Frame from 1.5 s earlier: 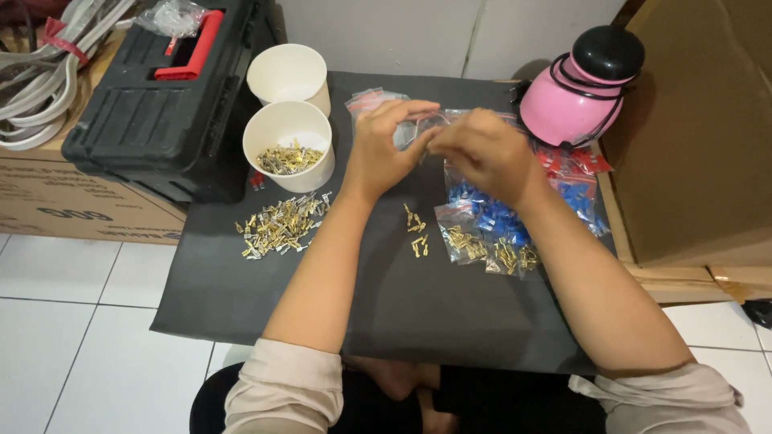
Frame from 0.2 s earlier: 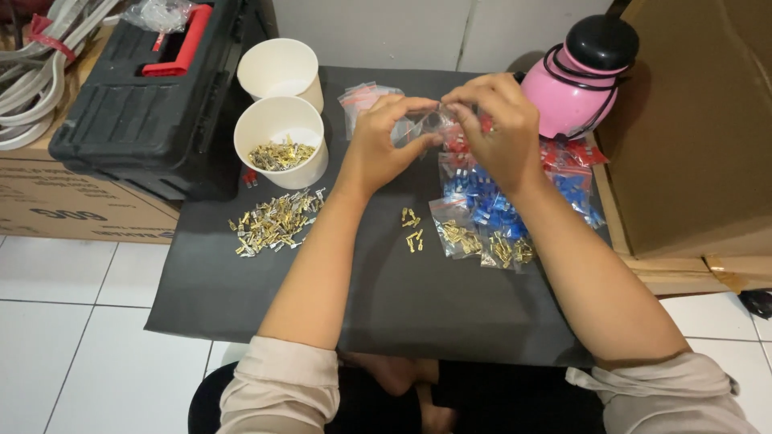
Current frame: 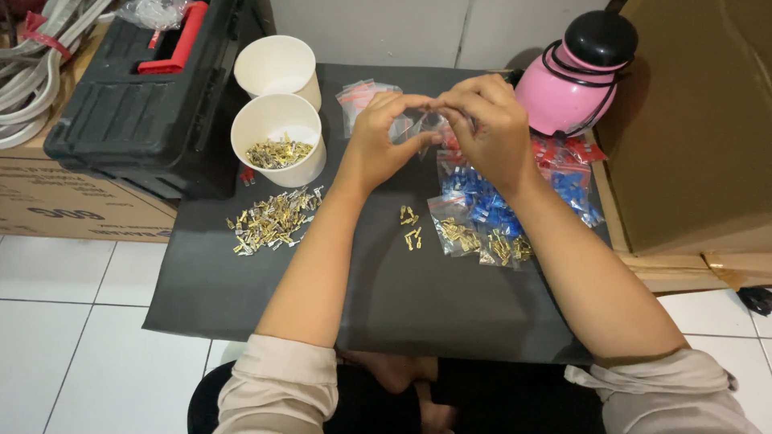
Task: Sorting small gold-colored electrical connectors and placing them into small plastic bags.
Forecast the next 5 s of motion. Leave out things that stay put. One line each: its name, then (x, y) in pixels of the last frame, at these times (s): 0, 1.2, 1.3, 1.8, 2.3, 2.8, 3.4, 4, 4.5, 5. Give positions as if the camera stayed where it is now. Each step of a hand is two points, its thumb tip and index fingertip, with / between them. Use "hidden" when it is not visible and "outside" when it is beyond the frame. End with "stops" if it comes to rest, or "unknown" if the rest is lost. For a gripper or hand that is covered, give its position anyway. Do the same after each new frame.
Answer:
small clear zip bag: (425, 128) (407, 121) (408, 121) (418, 124) (424, 128) (410, 119) (411, 118) (424, 129) (414, 123) (414, 122)
small gold connector: (404, 212) (403, 219) (404, 219) (434, 111) hidden hidden hidden hidden hidden hidden
small gold connector: (410, 211) (410, 211) (410, 211) (410, 211) (410, 211) (410, 211) (401, 191) hidden hidden hidden
left hand: (440, 138)/(433, 105) (419, 111)/(413, 93) (418, 111)/(413, 93) (432, 126)/(428, 99) (438, 131)/(431, 101) (420, 113)/(416, 92) (421, 112)/(417, 93) (438, 134)/(433, 104) (428, 119)/(423, 94) (424, 119)/(420, 95)
right hand: (443, 103)/(436, 103) (398, 212)/(405, 216) (397, 211)/(409, 216) (437, 105)/(439, 105) (438, 104)/(435, 103) (411, 196)/(406, 203) (405, 184)/(407, 194) (444, 105)/(433, 106) (404, 192)/(412, 182) (421, 212)/(422, 217)

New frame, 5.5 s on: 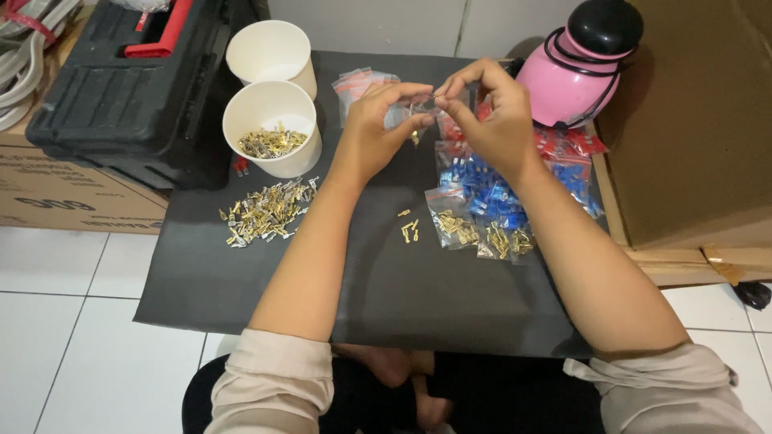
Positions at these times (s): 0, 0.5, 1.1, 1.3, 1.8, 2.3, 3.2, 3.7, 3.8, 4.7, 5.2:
small gold connector: (404, 213) (404, 213) (401, 200) (423, 112) hidden hidden hidden hidden hidden hidden hidden
small gold connector: (404, 231) (404, 231) (404, 231) (404, 231) (404, 231) (404, 231) (408, 196) (438, 93) (440, 92) hidden hidden
small gold connector: (414, 223) (414, 223) (414, 223) (414, 223) (414, 223) (414, 223) (414, 223) (414, 223) (414, 223) (418, 224) (415, 147)
right hand: (440, 96)/(452, 93) (409, 150)/(423, 138) (399, 199)/(403, 197) (430, 115)/(438, 107) (435, 98)/(448, 87) (414, 215)/(413, 202) (411, 190)/(414, 180) (446, 90)/(461, 89) (447, 90)/(463, 86) (417, 226)/(401, 210) (415, 147)/(423, 134)

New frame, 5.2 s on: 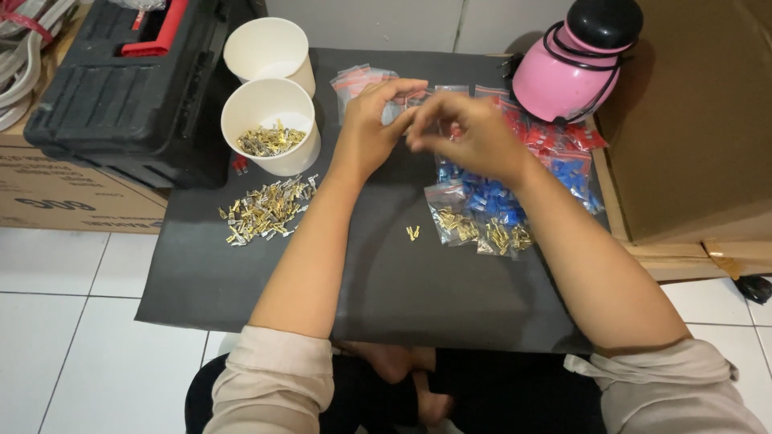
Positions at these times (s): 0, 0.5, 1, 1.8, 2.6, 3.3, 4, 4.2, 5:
small clear zip bag: (416, 104) (418, 116) (420, 118) (413, 114) (420, 121) (413, 114) (417, 117) (421, 117) (410, 94)
small gold connector: (410, 143) (434, 92) hidden hidden hidden hidden hidden hidden hidden
small gold connector: (416, 231) (416, 231) (416, 231) (417, 235) (429, 91) hidden hidden hidden hidden
small gold connector: (410, 234) (410, 234) (410, 234) (410, 234) (410, 234) (410, 234) (429, 98) (436, 87) hidden
left hand: (418, 108)/(424, 87) (430, 117)/(428, 88) (432, 117)/(428, 91) (424, 109)/(422, 83) (434, 121)/(430, 93) (425, 110)/(423, 86) (430, 112)/(427, 87) (433, 116)/(432, 88) (387, 72)/(385, 40)
right hand: (411, 144)/(418, 131) (442, 86)/(452, 77) (440, 89)/(444, 78) (421, 236)/(417, 225) (437, 88)/(442, 85) (416, 251)/(392, 227) (437, 94)/(450, 72) (443, 81)/(456, 65) (423, 119)/(434, 67)

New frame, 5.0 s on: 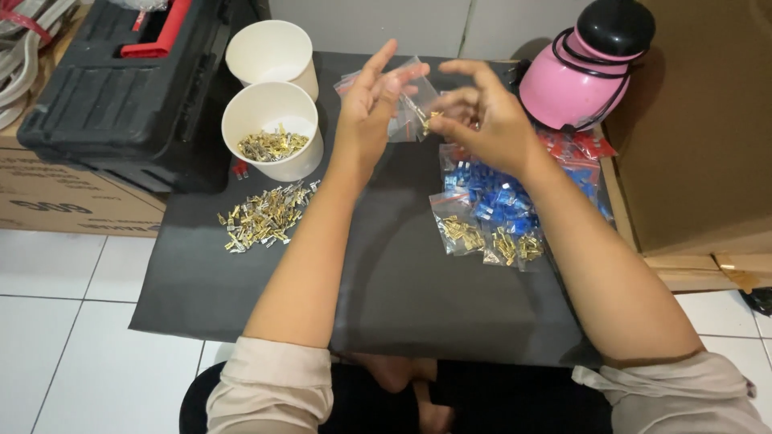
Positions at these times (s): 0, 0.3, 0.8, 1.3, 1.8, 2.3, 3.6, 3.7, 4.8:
small clear zip bag: (417, 99) (420, 96) (421, 110) (425, 119) (429, 125) (427, 124) (427, 124) (427, 124) (427, 135)
left hand: (395, 77)/(393, 44) (410, 80)/(419, 61) (422, 92)/(421, 86) (425, 103)/(427, 103) (428, 111)/(428, 110) (427, 109)/(422, 117) (429, 109)/(420, 115) (427, 110)/(421, 113) (428, 111)/(420, 126)
right hand: (430, 124)/(443, 72) (425, 121)/(438, 92) (438, 94)/(442, 94) (439, 101)/(443, 100) (439, 113)/(441, 111) (439, 110)/(439, 114) (429, 108)/(445, 114) (429, 108)/(444, 113) (430, 102)/(443, 121)

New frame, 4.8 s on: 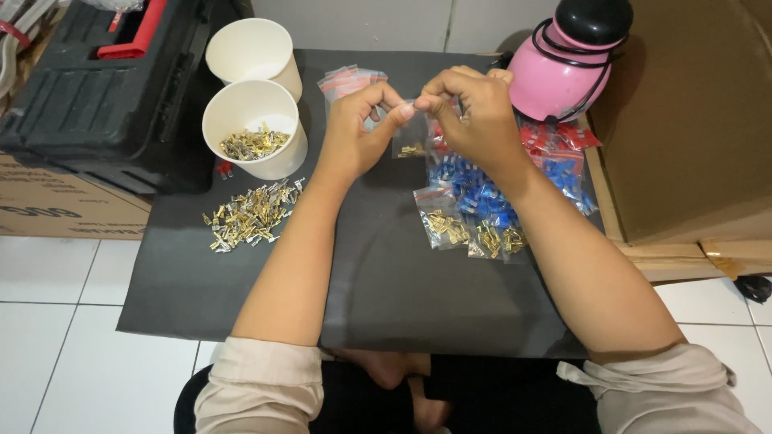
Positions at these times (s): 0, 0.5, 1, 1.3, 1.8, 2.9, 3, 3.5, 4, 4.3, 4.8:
small clear zip bag: (411, 130) (409, 135) (415, 140) (437, 194) (460, 212) (552, 246) (549, 247) (549, 248) (574, 257) (570, 248) (569, 247)
left hand: (412, 106)/(404, 121) (409, 110)/(399, 131) (408, 106)/(396, 126) (453, 164)/(438, 170) (465, 174)/(457, 179) (522, 289)/(527, 262) (524, 287)/(536, 254) (530, 269)/(546, 228) (548, 268)/(555, 223) (545, 228)/(551, 226) (548, 264)/(541, 246)
right hand: (412, 97)/(427, 115) (417, 96)/(439, 121) (452, 63)/(433, 79) (554, 12)/(504, 30) (544, 29)/(504, 52) (702, 115)/(674, 118) (690, 191)/(670, 177) (542, 269)/(546, 248) (575, 274)/(574, 246) (561, 263)/(556, 237) (600, 234)/(611, 209)

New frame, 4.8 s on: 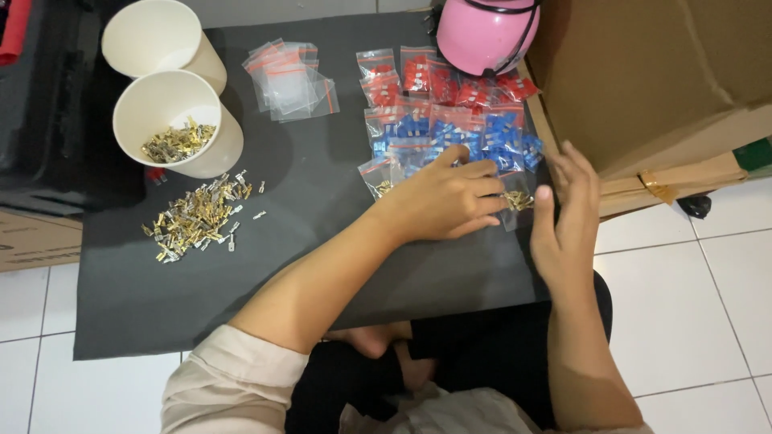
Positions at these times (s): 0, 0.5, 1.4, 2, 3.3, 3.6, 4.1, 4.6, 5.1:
small metal connector: hidden hidden hidden hidden (116, 249) (116, 249) (117, 249) (113, 254) (295, 198)
left hand: (501, 221)/(493, 204) (503, 213)/(492, 197) (133, 271)/(155, 255) (128, 255)/(133, 231) (115, 255)/(119, 260) (113, 253)/(117, 260) (117, 254)/(117, 261) (113, 260)/(119, 269) (293, 204)/(289, 208)
right hand: (543, 185)/(552, 158) (514, 188)/(522, 151) (419, 220)/(422, 178) (158, 226)/(153, 215) (168, 233)/(174, 230) (149, 251)/(144, 240) (164, 256)/(166, 253) (152, 210)/(156, 200) (332, 162)/(334, 161)

